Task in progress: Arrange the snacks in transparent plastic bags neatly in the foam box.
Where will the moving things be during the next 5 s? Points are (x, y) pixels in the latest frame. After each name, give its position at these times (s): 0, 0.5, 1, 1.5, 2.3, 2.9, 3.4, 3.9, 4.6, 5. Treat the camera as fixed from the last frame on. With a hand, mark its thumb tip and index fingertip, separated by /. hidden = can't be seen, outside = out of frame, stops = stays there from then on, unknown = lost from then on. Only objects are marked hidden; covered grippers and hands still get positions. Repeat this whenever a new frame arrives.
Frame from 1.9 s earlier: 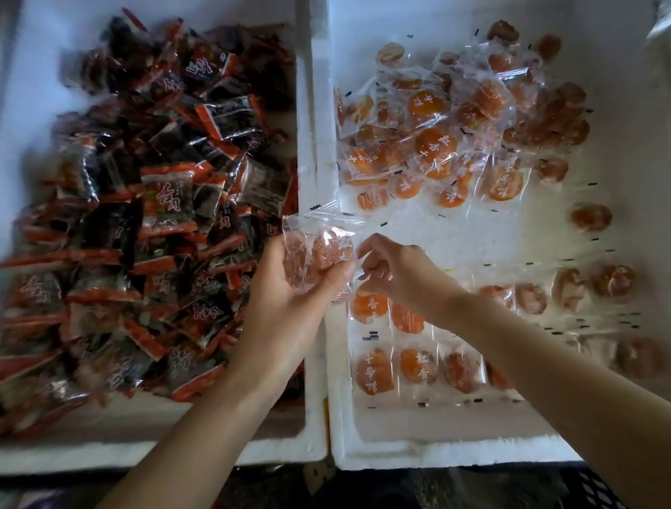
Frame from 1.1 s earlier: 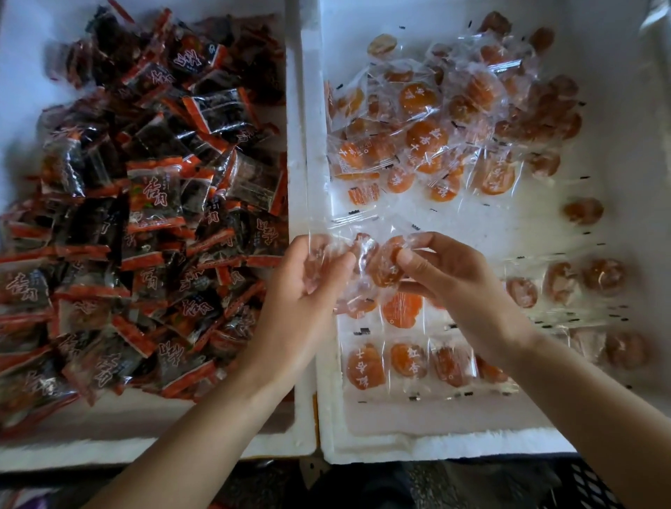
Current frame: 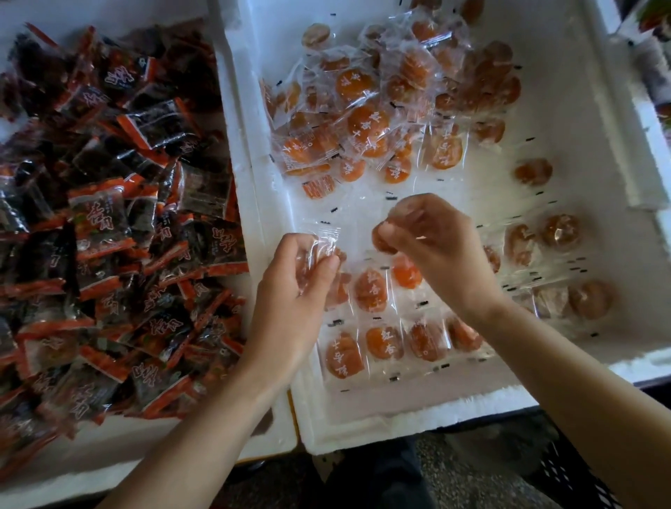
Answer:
bunch of clear-wrapped apricots: (318, 262) (339, 264) (391, 274) hidden hidden hidden hidden hidden hidden hidden
clear-wrapped dried apricot: (386, 237) (407, 270) stops
clear-wrapped dried apricot: hidden hidden (415, 270) (455, 266) (453, 262) stops
bunch of clear-wrapped apricots: hidden hidden hidden hidden hidden hidden (320, 126) (328, 169) (284, 198) (295, 213)
clear-wrapped dried apricot: hidden hidden hidden hidden hidden hidden hidden (355, 228) (354, 239) (370, 204)
left hand: (337, 253)/(337, 255) (359, 268)/(352, 234) (407, 281)/(406, 270) (425, 284)/(420, 227) (418, 262)/(422, 215) (328, 168)/(331, 123) (299, 112)/(302, 115) (363, 157)/(343, 181) (303, 188)/(295, 180) (315, 203)/(305, 191)
right hand: (378, 228)/(386, 218) (410, 262)/(420, 235) (408, 251)/(404, 254) (460, 303)/(459, 282) (451, 241)/(435, 208) (366, 148)/(367, 110) (412, 104)/(410, 94) (362, 196)/(347, 167) (343, 246)/(338, 211) (357, 195)/(361, 183)

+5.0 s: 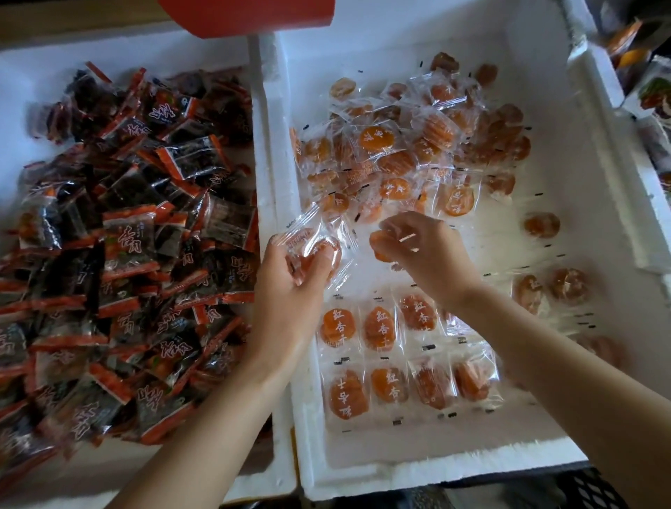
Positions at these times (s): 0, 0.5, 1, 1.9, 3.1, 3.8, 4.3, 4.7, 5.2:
bunch of clear-wrapped apricots: (315, 252) (393, 274) (425, 270) (450, 282) (457, 302) hidden hidden hidden hidden
clear-wrapped dried apricot: (385, 246) (433, 285) (532, 279) hidden (536, 284) stops
left hand: (335, 243)/(326, 231) (426, 269)/(406, 257) (453, 268)/(440, 253) (486, 285)/(461, 270) (471, 295)/(465, 282) (447, 346)/(448, 287) (442, 334)/(447, 287) (400, 208)/(409, 164) (398, 191)/(394, 182)
right hand: (373, 236)/(377, 225) (421, 290)/(428, 263) (532, 266)/(530, 255) (483, 291)/(479, 280) (551, 295)/(558, 287) (484, 350)/(478, 338) (481, 349)/(466, 322) (447, 161)/(460, 111) (453, 144)/(455, 120)

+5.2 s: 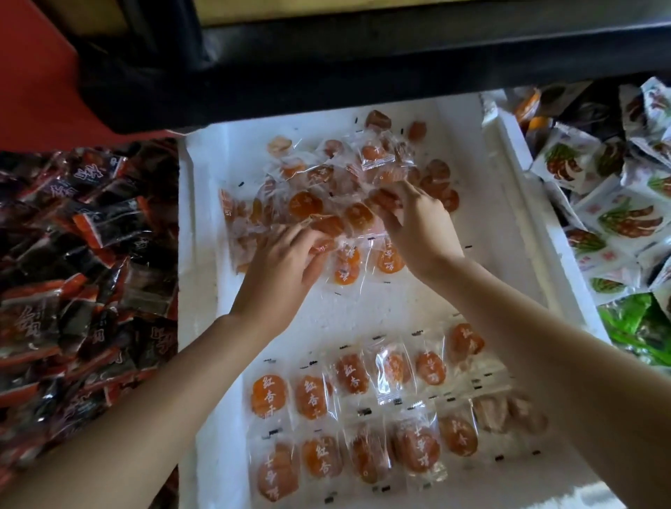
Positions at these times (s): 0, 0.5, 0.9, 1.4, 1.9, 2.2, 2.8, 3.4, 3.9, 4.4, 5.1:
bunch of clear-wrapped apricots: (325, 233) (331, 250) (300, 251) (288, 268) (276, 338) (238, 386) (184, 429) (217, 448) (266, 425) (234, 419) (280, 430)
clear-wrapped dried apricot: (360, 217) (360, 217) (360, 217) (359, 211) (326, 332) (334, 342) (279, 475) stops
clear-wrapped dried apricot: hidden hidden hidden hidden hidden hidden hidden (280, 388) (318, 424) (325, 458) (325, 469)
left hand: (324, 253)/(322, 243) (322, 234)/(351, 244) (322, 247)/(316, 241) (318, 262)/(310, 250) (329, 345)/(309, 325) (282, 375)/(264, 348) (222, 420)/(197, 382) (277, 431)/(252, 398) (306, 422)/(292, 397) (270, 408)/(252, 388) (318, 417)/(317, 399)
right hand: (378, 204)/(380, 180) (349, 247)/(350, 229) (363, 242)/(363, 218) (348, 215)/(368, 192) (326, 330)/(330, 288) (351, 337)/(342, 333) (267, 448)/(266, 432) (299, 398)/(303, 403) (315, 440)/(309, 401) (318, 445)/(323, 432) (333, 411)/(326, 399)

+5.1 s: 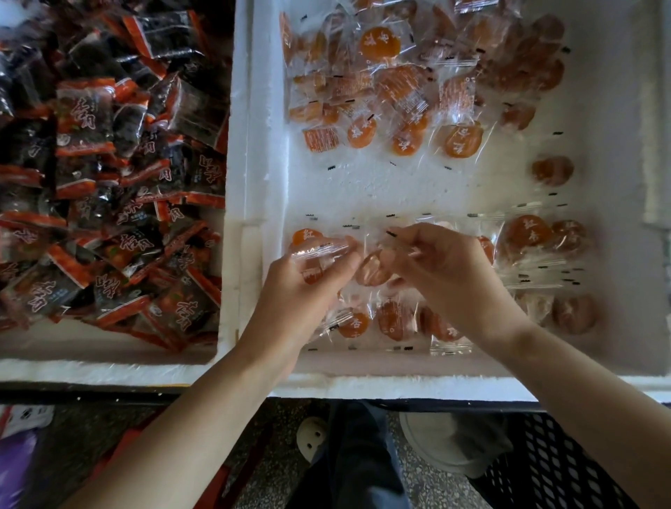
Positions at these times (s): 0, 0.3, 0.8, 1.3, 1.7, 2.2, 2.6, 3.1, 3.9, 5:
bunch of clear-wrapped apricots: (323, 260) (321, 272) (346, 278) (390, 245) hidden hidden hidden hidden hidden hidden
clear-wrapped dried apricot: (372, 268) (409, 281) (402, 317) stops
clear-wrapped dried apricot: hidden hidden hidden (449, 239) (489, 252) (509, 316) (501, 326) stops
bunch of clear-wrapped apricots: hidden hidden hidden hidden hidden hidden hidden hidden (437, 89) (357, 180)
clear-wrapped dried apricot: hidden hidden hidden hidden hidden hidden hidden hidden (510, 131) (416, 150)
left hand: (365, 252)/(363, 243) (345, 245)/(349, 247) (362, 252)/(362, 251) (425, 225)/(423, 219) (491, 270)/(497, 251) (460, 328)/(481, 270) (454, 329)/(477, 275) (455, 179)/(469, 145) (452, 72)/(448, 67) (383, 171)/(372, 157)
right hand: (379, 252)/(373, 244) (405, 263)/(408, 255) (392, 287)/(390, 255) (449, 235)/(452, 219) (482, 250)/(513, 198) (504, 289)/(500, 281) (496, 302)/(489, 290) (497, 169)/(510, 129) (540, 103)/(542, 98) (398, 161)/(435, 111)

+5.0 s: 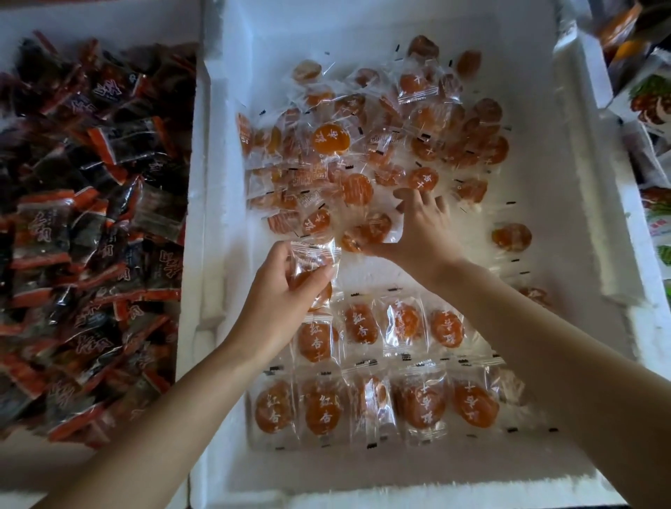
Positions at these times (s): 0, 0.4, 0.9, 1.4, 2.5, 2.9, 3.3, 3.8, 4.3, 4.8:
bunch of clear-wrapped apricots: (312, 271) (316, 269) (335, 283) (296, 287) (408, 325) (441, 345) (469, 364) (482, 382) (481, 388) (458, 375)
clear-wrapped dried apricot: (375, 227) (417, 228) (360, 276) hidden hidden hidden hidden hidden hidden hidden
clear-wrapped dried apricot: hidden hidden hidden hidden (452, 357) (552, 346) (562, 398) stops
clear-wrapped dried apricot: hidden hidden hidden hidden hidden hidden hidden hidden (505, 392) (553, 374)
left hand: (336, 261)/(325, 247) (330, 244)/(322, 234) (369, 280)/(347, 250) (318, 282)/(303, 262) (452, 365)/(415, 296) (481, 348)/(443, 303) (520, 359)/(459, 307) (517, 387)/(475, 328) (499, 329)/(492, 351) (462, 345)/(453, 326)
right hand: (358, 240)/(391, 188) (426, 209)/(435, 196) (352, 274)/(357, 259) (343, 228)/(364, 186) (449, 334)/(438, 287) (541, 314)/(559, 309) (565, 352)/(520, 327) (583, 358)/(534, 343) (481, 416)/(496, 340) (543, 351)/(530, 314)

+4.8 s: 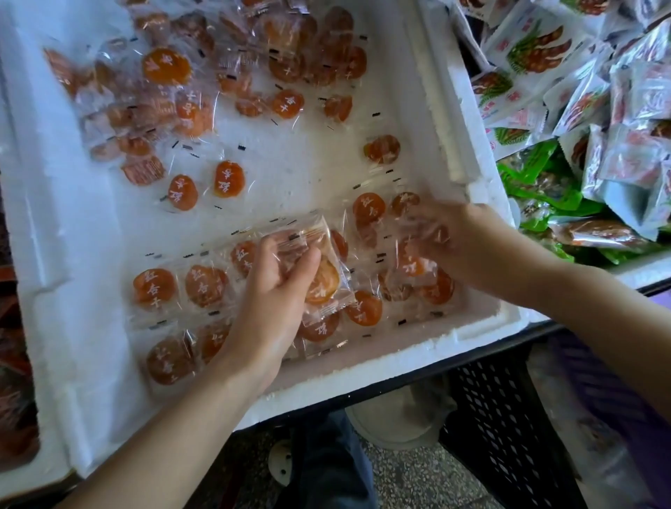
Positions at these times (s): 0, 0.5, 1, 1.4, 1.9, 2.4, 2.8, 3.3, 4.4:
bunch of clear-wrapped apricots: (317, 275) (322, 283) (339, 277) (329, 214) (372, 221) (373, 232) stops
clear-wrapped dried apricot: (414, 259) (401, 296) stops
clear-wrapped dried apricot: hidden hidden hidden (407, 188) (407, 206) (410, 215) stops
clear-wrapped dark dried apricot: (382, 149) (382, 149) (382, 149) (382, 149) (382, 149) (382, 149) (376, 152) (287, 151) hidden
clear-wrapped dried apricot: (229, 178) (229, 178) (229, 178) (229, 178) (229, 178) (229, 178) (233, 180) (224, 155) (193, 183)
clear-wrapped dried apricot: hidden hidden hidden hidden (337, 106) (337, 106) (337, 106) hidden (285, 125)
left hand: (320, 247)/(317, 235) (337, 253)/(325, 237) (347, 263)/(346, 233) (330, 189)/(318, 167) (382, 204)/(373, 188) (339, 191)/(337, 159) (238, 192)/(221, 145) (234, 147)/(231, 144) (209, 168)/(202, 168)
right hand: (405, 242)/(393, 212) (395, 269)/(382, 236) (366, 234)/(358, 238) (397, 163)/(387, 145) (428, 184)/(405, 169) (398, 158)/(371, 118) (371, 156)/(365, 103) (279, 126)/(276, 110) (291, 96)/(274, 93)

